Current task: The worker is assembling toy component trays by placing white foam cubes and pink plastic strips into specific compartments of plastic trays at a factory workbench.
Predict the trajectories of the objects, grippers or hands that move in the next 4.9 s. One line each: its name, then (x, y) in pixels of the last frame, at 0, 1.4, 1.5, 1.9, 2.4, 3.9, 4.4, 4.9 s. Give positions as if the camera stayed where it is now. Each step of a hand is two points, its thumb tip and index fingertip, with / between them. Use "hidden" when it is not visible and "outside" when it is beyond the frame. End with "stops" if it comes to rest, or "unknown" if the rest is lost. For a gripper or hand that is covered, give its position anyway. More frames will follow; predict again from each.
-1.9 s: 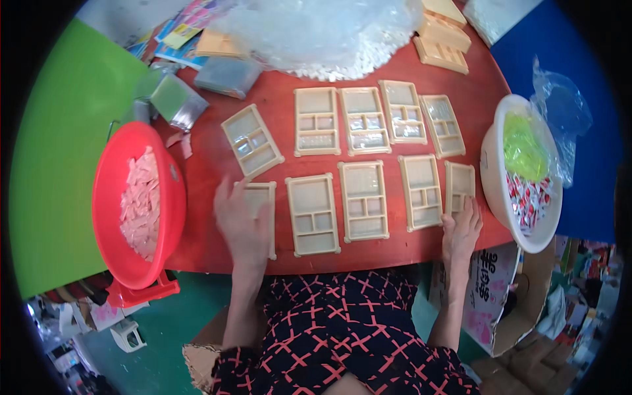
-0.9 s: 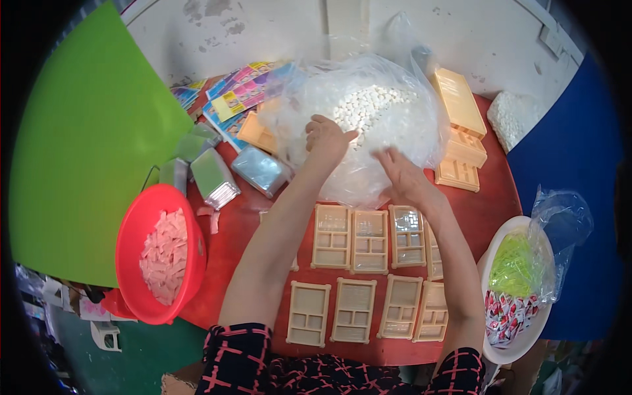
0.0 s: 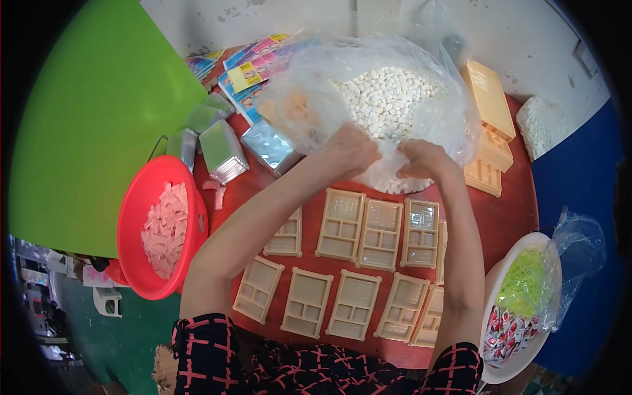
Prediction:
clear plastic bag of white cubes: (375, 109) (373, 126) stops
handful of white foam cubes: hidden (367, 100) (362, 104) (388, 126) (421, 203) (425, 223) stops
handful of white foam cubes: hidden (412, 106) (411, 111) (471, 162) (467, 228) (454, 238) stops
left hand: (375, 153)/(376, 143) (366, 83)/(366, 79) (353, 86)/(362, 86) (375, 105)/(385, 105) (430, 215)/(434, 201) (400, 238)/(403, 228) (419, 227)/(426, 221) (401, 141)/(409, 131)
right hand: (405, 167)/(405, 152) (429, 88)/(407, 86) (432, 95)/(407, 87) (483, 133)/(473, 138) (456, 222)/(462, 217) (451, 253)/(454, 250) (450, 234)/(453, 230) (438, 125)/(436, 126)

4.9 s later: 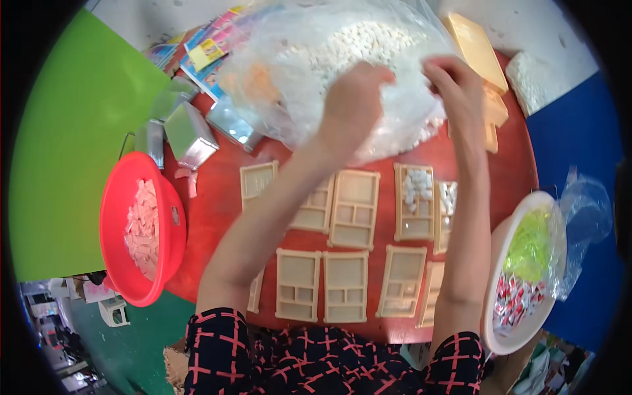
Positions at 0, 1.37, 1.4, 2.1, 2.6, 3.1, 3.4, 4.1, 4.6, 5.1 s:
handful of white foam cubes: hidden (313, 160) (314, 162) (319, 182) (317, 187) (314, 192) stops
handful of white foam cubes: hidden (370, 155) (365, 159) (366, 192) (368, 194) stops
left hand: (383, 94)/(391, 82) (332, 157)/(326, 157) (333, 160)/(329, 157) (334, 192)/(333, 166) (338, 203)/(332, 169) (338, 209)/(336, 175) (349, 203)/(344, 195) (327, 72)/(331, 68) (352, 66)/(345, 51) (331, 42)/(344, 46)
right hand: (424, 74)/(421, 76) (355, 152)/(359, 155) (353, 155)/(357, 155) (374, 191)/(373, 166) (346, 198)/(357, 167) (377, 188)/(375, 182) (400, 189)/(400, 183) (364, 69)/(371, 62) (368, 58)/(374, 51) (393, 43)/(380, 50)

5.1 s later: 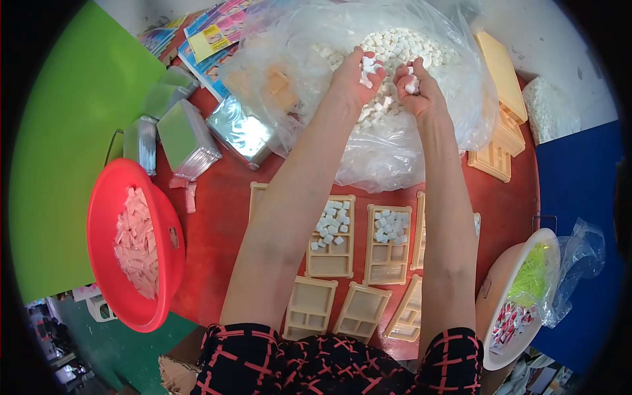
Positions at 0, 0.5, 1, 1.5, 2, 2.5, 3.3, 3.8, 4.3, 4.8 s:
beige compartment tray: (259, 202) (259, 202) (259, 202) (266, 217) (279, 203) (284, 206) (269, 217) (269, 217) (285, 208) (284, 207)
beige compartment tray: (257, 301) (257, 301) (257, 301) (255, 288) (259, 286) (265, 293) (259, 294) stops
handful of white foam cubes: (369, 69) (232, 202) (250, 246) (259, 280) (267, 279) (276, 278) (251, 289) stops
handful of white foam cubes: (412, 81) (333, 164) (272, 175) (276, 184) (283, 184) (281, 187) (279, 193) stops
left hand: (357, 46)/(370, 52) (233, 160)/(247, 166) (266, 231)/(264, 226) (272, 278)/(266, 271) (276, 277)/(274, 262) (296, 289)/(270, 255) (237, 288)/(229, 277) (266, 300)/(260, 290) (269, 221)/(262, 211) (261, 209)/(254, 204)
right hand: (423, 56)/(408, 61) (309, 127)/(314, 143) (254, 179)/(261, 170) (263, 193)/(265, 172) (279, 173)/(276, 162) (268, 184)/(268, 155) (279, 264)/(268, 255) (276, 287)/(268, 282) (298, 194)/(292, 185) (311, 183)/(310, 177)

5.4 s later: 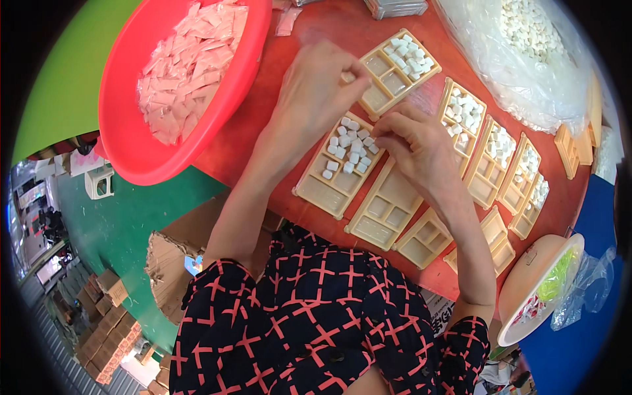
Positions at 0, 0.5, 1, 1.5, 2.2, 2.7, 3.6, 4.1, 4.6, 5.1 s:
left hand: (360, 82)/(356, 73) (324, 171)/(328, 159) (328, 171)/(328, 164) (334, 151)/(332, 136) (325, 139)/(336, 111) (438, 134)/(439, 122) (441, 124)/(442, 116) (442, 117)/(447, 103) (486, 70)/(500, 67) (476, 26)/(495, 16)
right hand: (388, 137)/(386, 129) (360, 164)/(351, 154) (365, 158)/(365, 149) (358, 157)/(361, 149) (466, 135)/(466, 121) (485, 118)/(489, 112) (479, 121)/(483, 120) (489, 114)/(489, 108) (547, 91)/(547, 85) (495, 36)/(504, 30)

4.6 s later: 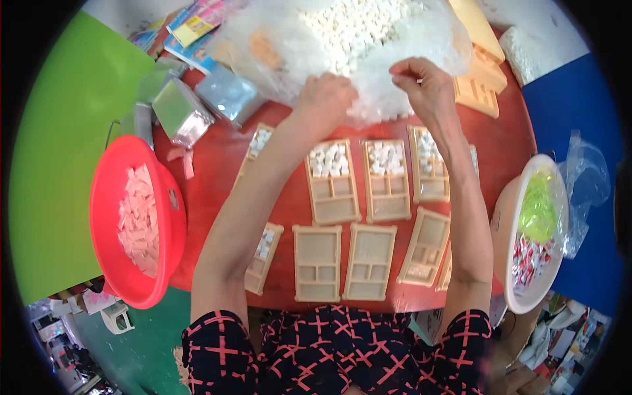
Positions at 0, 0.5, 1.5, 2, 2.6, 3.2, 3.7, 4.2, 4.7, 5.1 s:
beige compartment tray: (318, 263) (318, 263) (318, 263) (318, 263) (318, 263) (318, 263) (318, 263) (318, 263) (307, 263) (301, 262)
handful of white foam cubes: hidden hidden (340, 34) (335, 32) (330, 32) (326, 118) (321, 231) (316, 230) (313, 233) hidden
handful of white foam cubes: hidden hidden (380, 31) (383, 28) (375, 26) (380, 116) (373, 236) (373, 235) (377, 244) (375, 244)
left hand: (344, 103)/(354, 90) (331, 62)/(341, 39) (333, 14)/(340, 18) (317, 20)/(329, 16) (311, 17)/(319, 18) (313, 15)/(326, 16) (328, 227)/(325, 222) (329, 239)/(329, 231) (320, 245)/(321, 225) (333, 263)/(308, 221)
right hand: (399, 73)/(396, 66) (350, 58)/(356, 44) (373, 13)/(368, 19) (388, 7)/(373, 12) (372, 17)/(371, 20) (418, 19)/(405, 22) (361, 231)/(367, 227) (363, 236)/(366, 232) (372, 239)/(365, 227) (349, 269)/(365, 222)

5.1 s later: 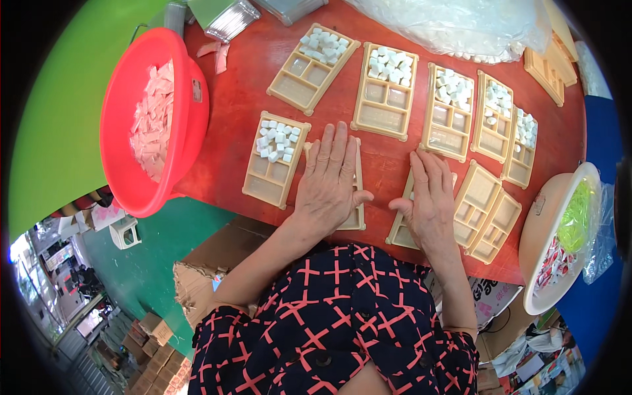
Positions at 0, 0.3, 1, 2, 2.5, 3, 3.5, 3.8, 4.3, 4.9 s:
beige compartment tray: (420, 205) (417, 211) (409, 198) stops
handful of white foam cubes: hidden hidden hidden hidden hidden hidden hidden hidden outside (507, 4)
left hand: (369, 193)/(353, 138) (369, 195)/(353, 134) (344, 168)/(355, 134) (332, 200)/(328, 190) (327, 155)/(323, 147) outside outside outside outside outside
right hand: (388, 204)/(416, 156) (373, 212)/(407, 152) (477, 209)/(513, 196) (364, 172)/(363, 166) (364, 170)/(365, 163) outside outside outside outside outside

